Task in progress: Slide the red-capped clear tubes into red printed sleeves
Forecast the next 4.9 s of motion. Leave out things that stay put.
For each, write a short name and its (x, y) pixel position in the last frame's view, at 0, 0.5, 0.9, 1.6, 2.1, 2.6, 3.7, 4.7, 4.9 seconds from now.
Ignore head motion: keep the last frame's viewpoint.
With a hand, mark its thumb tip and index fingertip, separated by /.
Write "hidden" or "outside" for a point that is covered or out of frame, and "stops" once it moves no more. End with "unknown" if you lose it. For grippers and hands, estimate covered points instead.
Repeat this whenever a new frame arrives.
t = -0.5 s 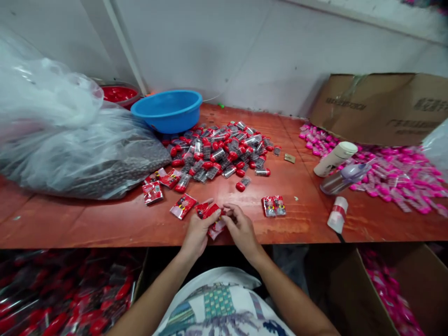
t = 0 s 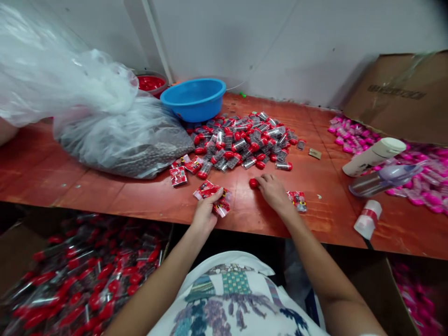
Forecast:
stack of red printed sleeves: (220, 200) (220, 202) (219, 196) (222, 195) (224, 199) (229, 206) (218, 200) (214, 193) (214, 193)
red-capped clear tube: (257, 182) (239, 196) (236, 203) (238, 202) (240, 202) (272, 199) (278, 201) stops
red-capped clear tube: hidden hidden hidden hidden hidden hidden (259, 179) (236, 201) (237, 202)
left hand: (223, 190)/(219, 189) (223, 189)/(219, 188) (231, 194)/(224, 192) (238, 205)/(231, 188) (239, 203)/(231, 194) (236, 204)/(233, 188) (220, 189)/(217, 188) (229, 193)/(222, 189) (231, 195)/(223, 188)
right hand: (259, 184)/(254, 181) (240, 204)/(235, 195) (239, 209)/(232, 196) (240, 209)/(241, 201) (239, 213)/(239, 195) (272, 205)/(275, 195) (256, 185)/(252, 173) (240, 207)/(237, 192) (241, 209)/(237, 193)

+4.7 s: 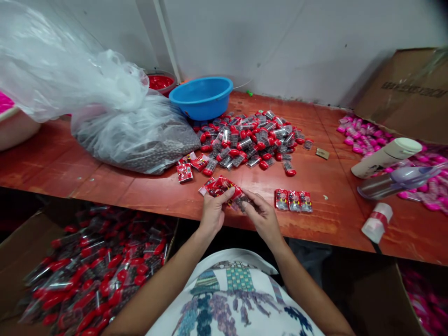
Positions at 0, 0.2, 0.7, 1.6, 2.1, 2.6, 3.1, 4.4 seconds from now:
stack of red printed sleeves: (219, 189) (220, 189) (227, 192) (230, 194) (226, 192) (230, 197) (234, 212) (208, 188)
red-capped clear tube: (241, 198) (242, 199) (246, 200) (247, 204) (245, 203) (249, 203) (246, 200) (271, 198)
left hand: (235, 189)/(227, 186) (236, 192)/(229, 185) (242, 197)/(236, 193) (245, 200)/(240, 195) (244, 198)/(233, 185) (246, 203)/(239, 197) (246, 206)/(242, 198) (215, 184)/(211, 184)
right hand: (245, 204)/(242, 189) (245, 206)/(242, 190) (249, 205)/(251, 188) (252, 205)/(251, 196) (249, 210)/(248, 202) (249, 208)/(250, 201) (255, 209)/(253, 199) (240, 168)/(240, 158)

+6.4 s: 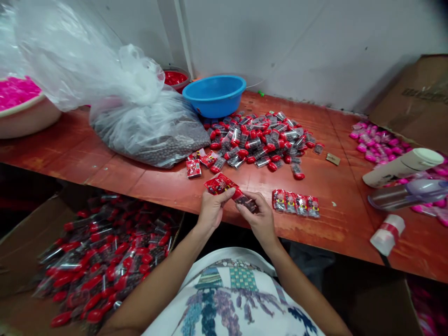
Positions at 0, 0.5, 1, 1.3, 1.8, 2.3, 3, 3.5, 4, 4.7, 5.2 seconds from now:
stack of red printed sleeves: (219, 186) (219, 188) (220, 188) (220, 187) (227, 189) stops
left hand: (235, 190)/(226, 184) (234, 190)/(226, 177) (237, 196)/(232, 185) (236, 194)/(227, 181) (241, 201)/(234, 176) (246, 199)/(237, 194) (242, 195)/(234, 179) (245, 198)/(239, 193) (239, 190)/(230, 179) (242, 195)/(236, 189) (243, 199)/(236, 187)
right hand: (242, 205)/(242, 193) (243, 204)/(244, 190) (240, 206)/(243, 191) (240, 206)/(242, 198) (243, 207)/(247, 199) stops

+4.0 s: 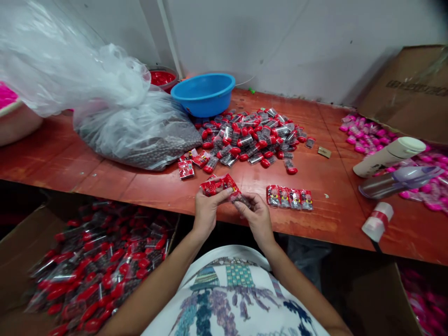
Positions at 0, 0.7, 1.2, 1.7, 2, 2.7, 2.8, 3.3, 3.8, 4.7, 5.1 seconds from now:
left hand: (231, 189)/(222, 178) (234, 193)/(228, 187) (235, 197)/(228, 185) (238, 198)/(230, 185) (238, 196)/(231, 194) (236, 198)/(231, 191) (235, 198)/(228, 191) (235, 196)/(229, 189) (228, 187)/(223, 178) (228, 187)/(225, 186) (232, 195)/(228, 188)

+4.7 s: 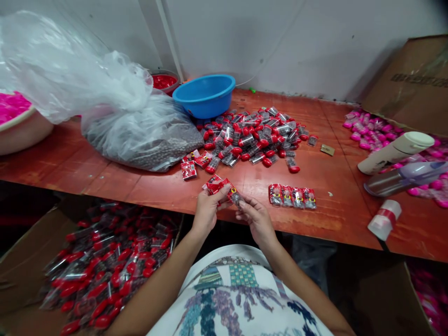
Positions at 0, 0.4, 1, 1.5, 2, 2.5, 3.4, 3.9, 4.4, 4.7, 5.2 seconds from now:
stack of red printed sleeves: (218, 188) (220, 190) (220, 192) (173, 196) (115, 229) (22, 281) (229, 204) (222, 197) (221, 194) (223, 191) (223, 190)
red-capped clear tube: (234, 196) (236, 195) (237, 196) (228, 203) (227, 204) (226, 203) (249, 204) (244, 200) (244, 198) (244, 199) (243, 202)
left hand: (229, 186)/(227, 186) (233, 194)/(229, 188) (232, 199)/(228, 192) (184, 194)/(180, 192) unknown
right hand: (241, 204)/(239, 196) (244, 204)/(242, 194) (244, 203)/(242, 194) (234, 212)/(235, 200) (232, 211)/(231, 201) (230, 213)/(232, 200) (241, 217)/(241, 200) (245, 205)/(244, 189) (243, 204)/(245, 189) (242, 205)/(242, 189) (241, 208)/(242, 197)

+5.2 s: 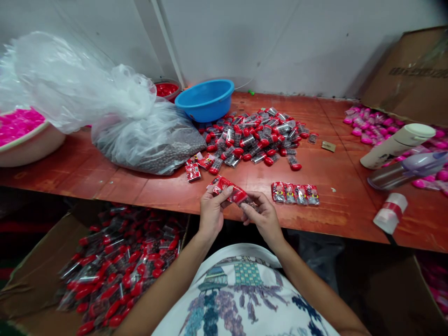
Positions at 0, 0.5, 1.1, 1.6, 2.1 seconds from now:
stack of red printed sleeves: (226, 189) (227, 189) (226, 193) (226, 191) (235, 193)
left hand: (232, 188)/(228, 185) (240, 196)/(232, 182) (240, 198)/(229, 181) (242, 199)/(228, 180) (242, 193)/(235, 181)

